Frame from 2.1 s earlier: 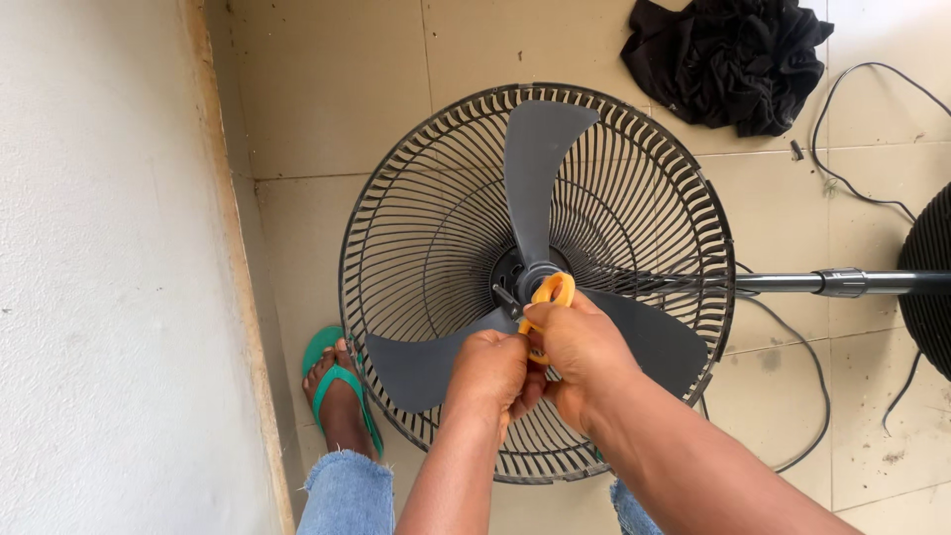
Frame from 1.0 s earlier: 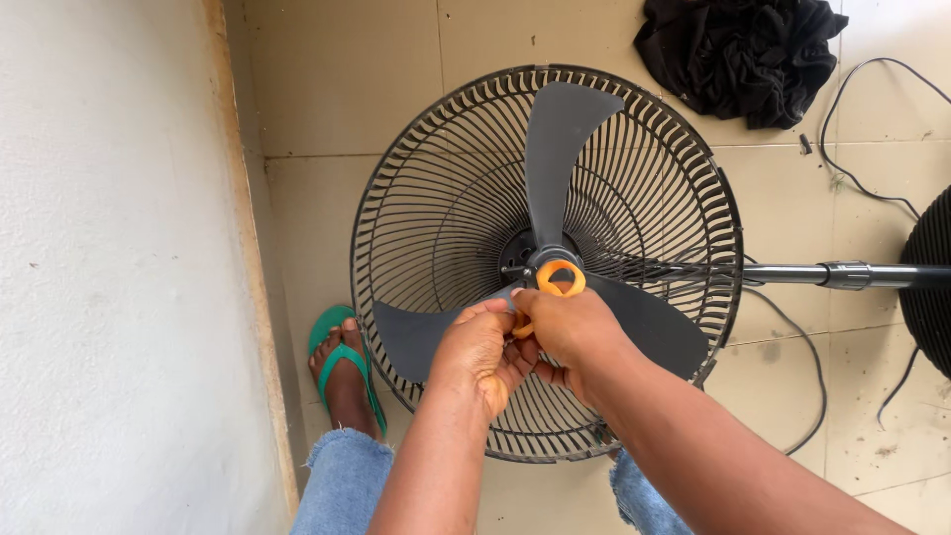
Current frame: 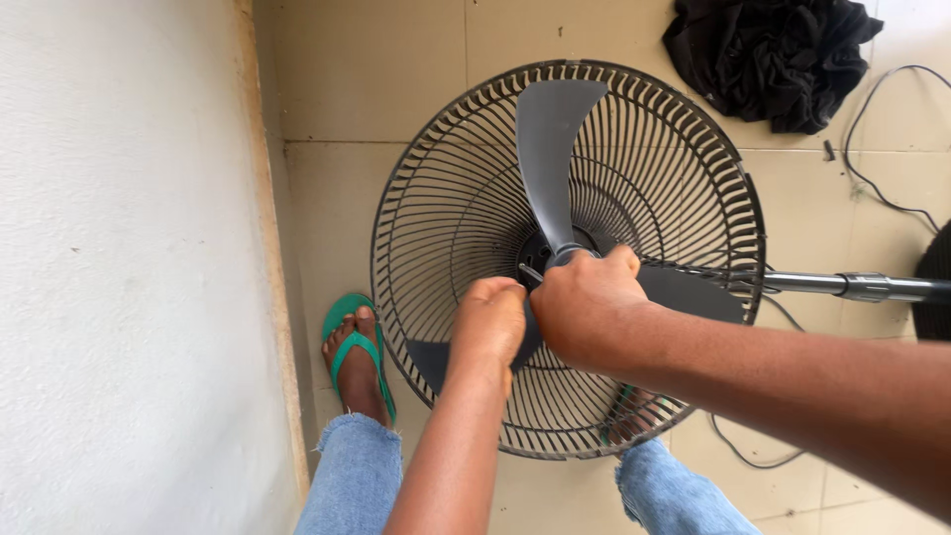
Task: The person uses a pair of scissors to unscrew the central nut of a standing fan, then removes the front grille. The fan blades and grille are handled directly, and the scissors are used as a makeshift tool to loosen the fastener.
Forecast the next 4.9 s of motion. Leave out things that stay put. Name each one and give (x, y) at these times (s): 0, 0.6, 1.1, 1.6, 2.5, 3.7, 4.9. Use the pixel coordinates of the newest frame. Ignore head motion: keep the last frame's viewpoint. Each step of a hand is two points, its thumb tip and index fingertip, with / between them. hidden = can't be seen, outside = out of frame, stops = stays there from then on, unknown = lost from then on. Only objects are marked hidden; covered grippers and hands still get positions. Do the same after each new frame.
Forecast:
orange-handled scissors: (533, 279) (563, 298) (541, 310) (551, 294) (533, 285) (539, 309) (485, 286)
left hand: (520, 281)/(523, 277) (532, 304)/(539, 295) (516, 270)/(515, 277) (520, 305)/(525, 288) (505, 276)/(524, 281) (524, 303)/(521, 285) (492, 281)/(533, 291)
right hand: (567, 336)/(562, 320) (560, 271)/(569, 283) (558, 342)/(548, 330) (540, 323)/(524, 247) (572, 299)/(532, 280) (543, 286)/(551, 287) (515, 300)/(523, 299)

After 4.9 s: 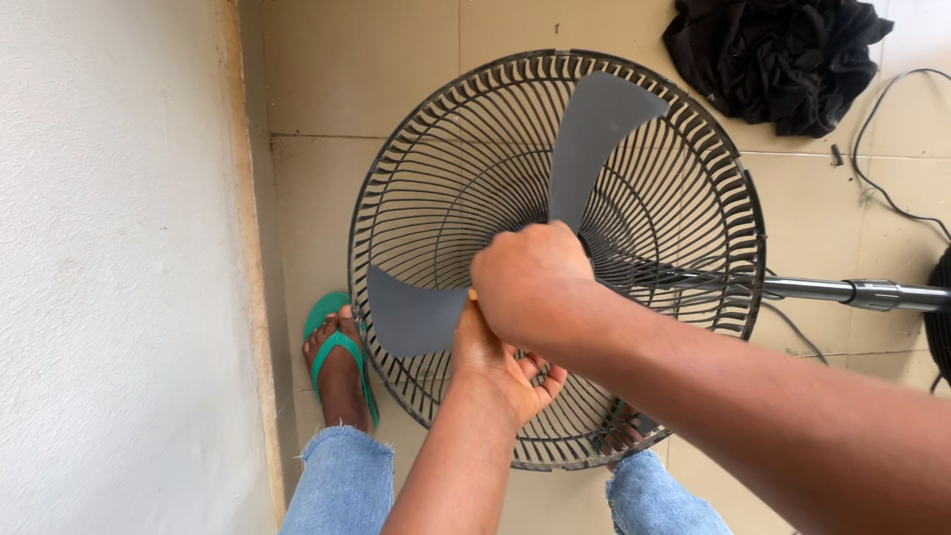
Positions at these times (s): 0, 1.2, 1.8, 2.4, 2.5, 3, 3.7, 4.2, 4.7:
orange-handled scissors: (475, 294) (547, 302) (517, 276) (546, 288) (540, 279) (520, 311) (533, 315) stops
left hand: (483, 289)/(527, 301) (531, 301)/(551, 314) (520, 286)/(545, 299) (536, 312)/(545, 323) (520, 306)/(529, 314) (507, 294)/(523, 303) (498, 285)/(537, 306) (521, 305)/(538, 311) (495, 308)/(507, 300)
right hand: (506, 311)/(515, 310) (542, 271)/(532, 288) (564, 342)/(552, 312) (530, 300)/(535, 294) (539, 310)/(543, 293) (518, 355)/(508, 255) (542, 326)/(538, 305) (525, 291)/(557, 206) (502, 308)/(488, 286)

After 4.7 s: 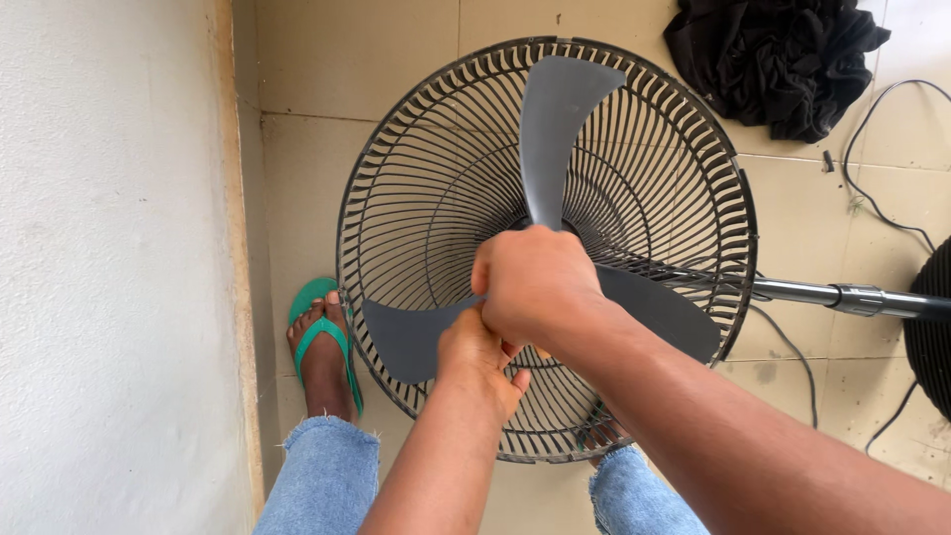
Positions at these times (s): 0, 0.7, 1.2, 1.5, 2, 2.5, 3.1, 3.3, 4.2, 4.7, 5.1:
orange-handled scissors: (533, 312) (525, 308) (521, 289) (510, 319) (543, 296) (506, 296) (536, 293) (530, 293) (592, 288) (594, 281) (582, 282)
small metal screw: hidden hidden hidden hidden hidden hidden hidden hidden (507, 260) (533, 263) (558, 266)
left hand: (493, 305)/(505, 297) (502, 307)/(507, 290) (514, 308)/(512, 283) (497, 274)/(512, 288) (516, 309)/(523, 285) (500, 259)/(519, 285) (508, 279)/(517, 284) (492, 288)/(483, 281) (491, 263)/(495, 247) (504, 265)/(509, 254) (511, 260)/(501, 254)
right hand: (499, 303)/(486, 282) (521, 274)/(543, 253) (510, 317)/(505, 300) (520, 351)/(516, 316) (535, 279)/(533, 283) (547, 321)/(537, 296) (532, 282)/(539, 276) (515, 324)/(512, 305) (637, 316)/(617, 297) (623, 330)/(614, 303) (610, 318)/(600, 291)

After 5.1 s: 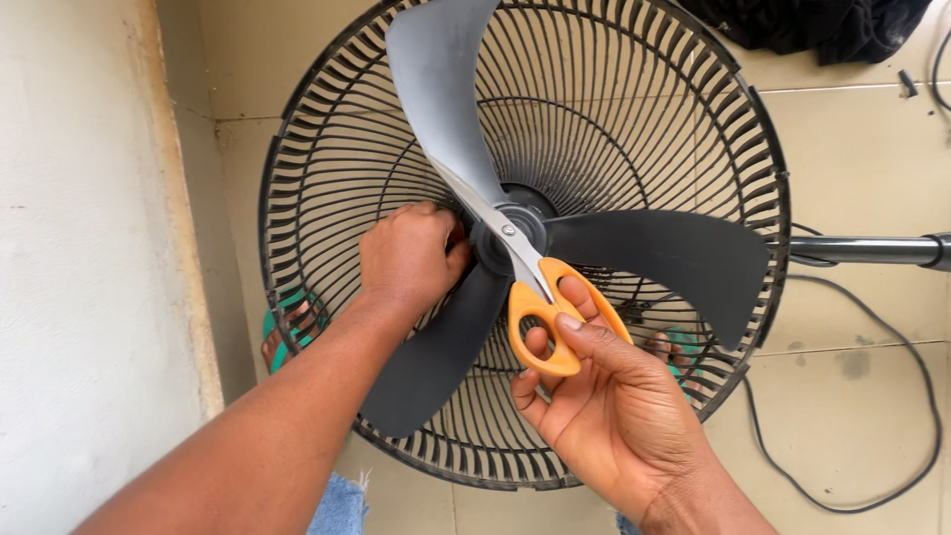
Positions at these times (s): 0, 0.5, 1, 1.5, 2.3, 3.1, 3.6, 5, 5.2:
orange-handled scissors: (528, 267) (542, 285) (719, 338) outside (858, 413) (787, 387) hidden (730, 334) (730, 334)
round black fan grille: (525, 230) (525, 230) (525, 230) (525, 230) (525, 230) (525, 230) (525, 230) (561, 278) (565, 285)
small metal screw: (479, 249) (515, 249) (855, 346) outside (853, 391) hidden hidden hidden hidden
left hand: (462, 246)/(450, 240) (488, 278)/(508, 260) (858, 334)/(842, 331) outside (912, 459)/(885, 440) (942, 462)/(916, 430) (484, 280)/(482, 270) (347, 277)/(292, 239) (394, 274)/(356, 228)
right hand: (569, 319)/(562, 277) (578, 361)/(584, 302) outside/(896, 390) outside (872, 410)/(835, 404) (784, 397)/(781, 385) (770, 297)/(805, 281) (804, 315)/(819, 284) (768, 267)/(810, 208)

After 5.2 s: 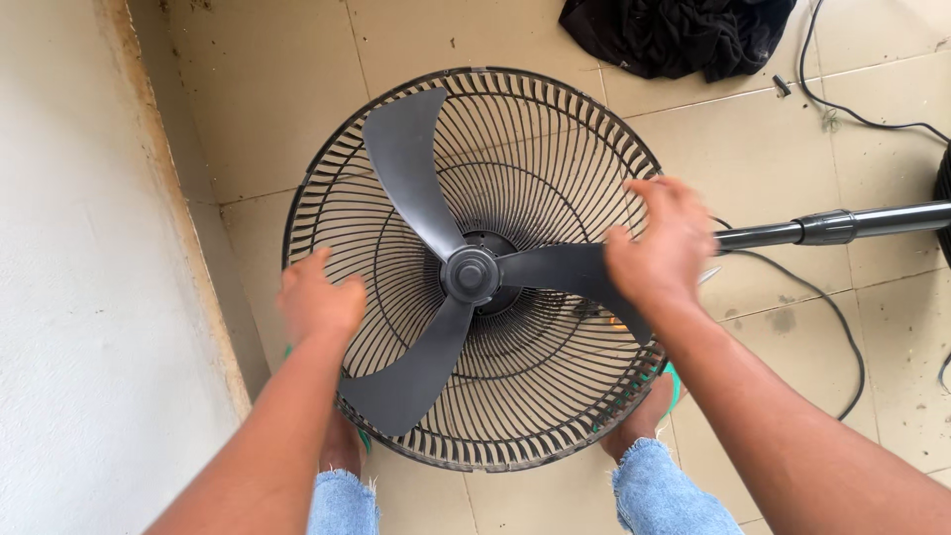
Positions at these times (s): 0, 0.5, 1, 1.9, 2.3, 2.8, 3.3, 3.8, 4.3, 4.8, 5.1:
grey three-blade fan propeller: (470, 276) (474, 275) (471, 273) (458, 267) (460, 273) (459, 264) (467, 263) (450, 251) hidden hidden hidden
round black fan grille: (478, 269) (478, 269) (478, 269) (482, 271) (470, 274) (457, 255) (467, 259) (435, 208) (462, 155) (473, 168) (452, 223)
black fan stand with motor: (826, 227) (826, 227) (826, 227) (826, 227) (826, 227) (826, 227) (844, 215) (846, 228) (875, 253) (873, 258) (877, 234)
left hand: (354, 281)/(321, 250) (458, 254)/(445, 234) (472, 266)/(434, 252) (477, 264)/(422, 264) (491, 265)/(429, 232) (486, 258)/(436, 218) (494, 264)/(448, 225) (462, 267)/(464, 248) (352, 127)/(423, 93) (442, 176)/(421, 154) (333, 250)/(320, 253)
right hand: (616, 231)/(635, 185) (512, 355)/(513, 316) (555, 289)/(546, 282) (637, 331)/(641, 297) (620, 341)/(619, 332) (692, 246)/(687, 206) (657, 263)/(651, 242) (642, 226)/(647, 210) (687, 195)/(692, 176) (670, 191)/(687, 171) (661, 198)/(674, 184)

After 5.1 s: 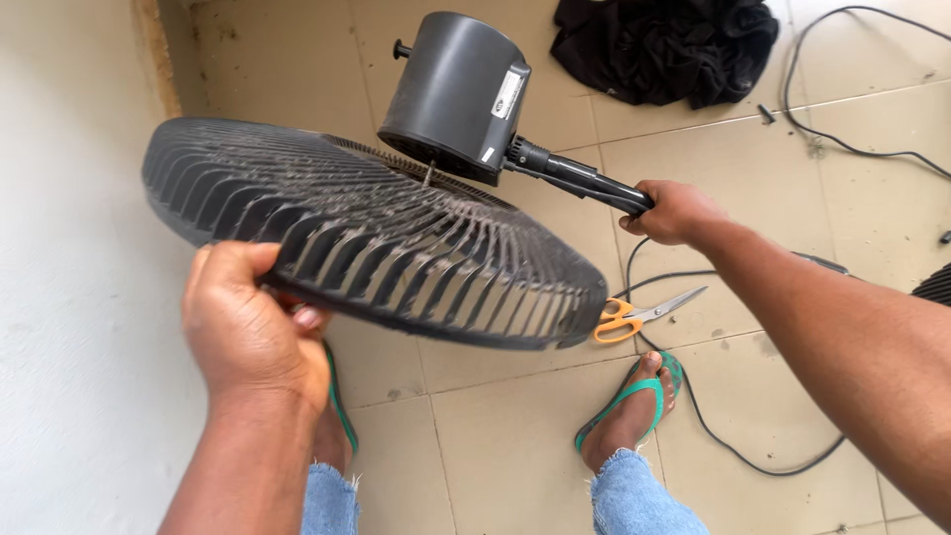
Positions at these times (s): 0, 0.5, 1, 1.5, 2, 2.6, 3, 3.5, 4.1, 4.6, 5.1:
grey three-blade fan propeller: hidden hidden hidden (396, 215) (412, 181) (413, 180) (410, 166) (425, 269) (417, 274) (419, 270) (415, 265)
round black fan grille: (379, 235) (374, 239) (376, 230) (387, 169) (413, 141) (416, 128) (426, 127) (423, 219) (425, 214) (427, 212) (417, 211)
black fan stand with motor: (820, 267) (762, 264) (759, 256) (758, 235) (793, 244) (780, 225) stops
left hand: (267, 253)/(254, 254) (281, 249)/(270, 246) (284, 235)/(272, 234) (303, 113)/(304, 118) outside/(352, 2) (355, 12)/(356, 14) (386, 60)/(386, 65) (418, 233)/(415, 234) (415, 257)/(414, 259) (382, 215)/(404, 269) (413, 233)/(430, 266)
right hand: (619, 228)/(633, 217) (614, 232)/(628, 220) (604, 225)/(617, 202) (599, 204)/(620, 171) (606, 178)/(617, 167) (596, 218)/(614, 132) (583, 122)/(576, 68) (564, 162)/(531, 123) (547, 156)/(538, 116) (545, 153)/(539, 116) (551, 176)/(537, 135)

